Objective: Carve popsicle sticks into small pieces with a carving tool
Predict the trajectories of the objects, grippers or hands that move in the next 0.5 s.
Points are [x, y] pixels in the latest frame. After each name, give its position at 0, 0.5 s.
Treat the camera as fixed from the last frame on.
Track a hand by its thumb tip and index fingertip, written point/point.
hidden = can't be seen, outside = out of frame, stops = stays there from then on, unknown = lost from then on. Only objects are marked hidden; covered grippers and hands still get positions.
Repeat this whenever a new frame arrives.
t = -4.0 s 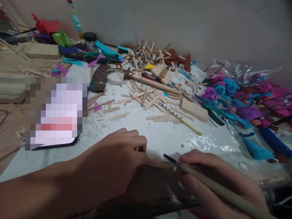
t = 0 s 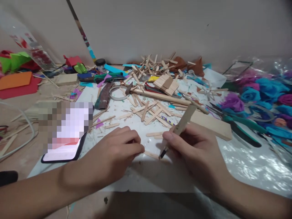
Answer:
carving tool with olive wooden handle: [179, 130] [193, 128]
left hand: [133, 147]/[141, 157] [154, 192]/[158, 170]
right hand: [160, 130]/[166, 142] [171, 124]/[172, 130]

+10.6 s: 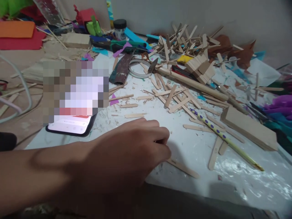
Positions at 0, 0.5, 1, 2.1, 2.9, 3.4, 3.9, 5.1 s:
carving tool with olive wooden handle: hidden hidden hidden [240, 154] [240, 158] [222, 139] [226, 139] [266, 147]
wooden popsicle stick: [182, 168] [182, 168] [179, 166] [181, 162] [184, 168] [187, 172] [201, 190] [181, 158]
left hand: [157, 152]/[151, 168] [157, 155]/[152, 167] [155, 157]/[154, 171] [153, 160]/[152, 174] [157, 156]/[151, 172] [163, 153]/[161, 166] [159, 146]/[166, 164] [158, 147]/[169, 162]

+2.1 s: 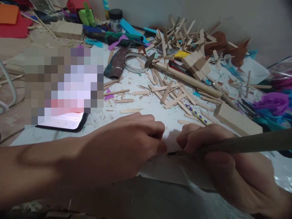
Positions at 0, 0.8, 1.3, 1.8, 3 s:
carving tool with olive wooden handle: [233, 145] [232, 149] [216, 132] [220, 132] [258, 139]
wooden popsicle stick: [176, 156] [179, 161] [181, 165] [195, 181] [176, 152]
left hand: [149, 154]/[147, 167] [152, 150]/[147, 166] [159, 147]/[157, 159] [155, 140]/[161, 158] [153, 142]/[164, 156]
right hand: [209, 159]/[187, 154] [190, 161]/[185, 163] [202, 139]/[184, 146] [219, 135]/[199, 140] [206, 134]/[202, 143]

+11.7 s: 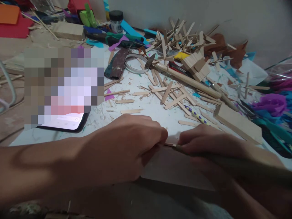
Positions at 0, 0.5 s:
carving tool with olive wooden handle: [233, 162] [213, 123]
right hand: [190, 156]/[183, 155] [195, 126]/[186, 134]

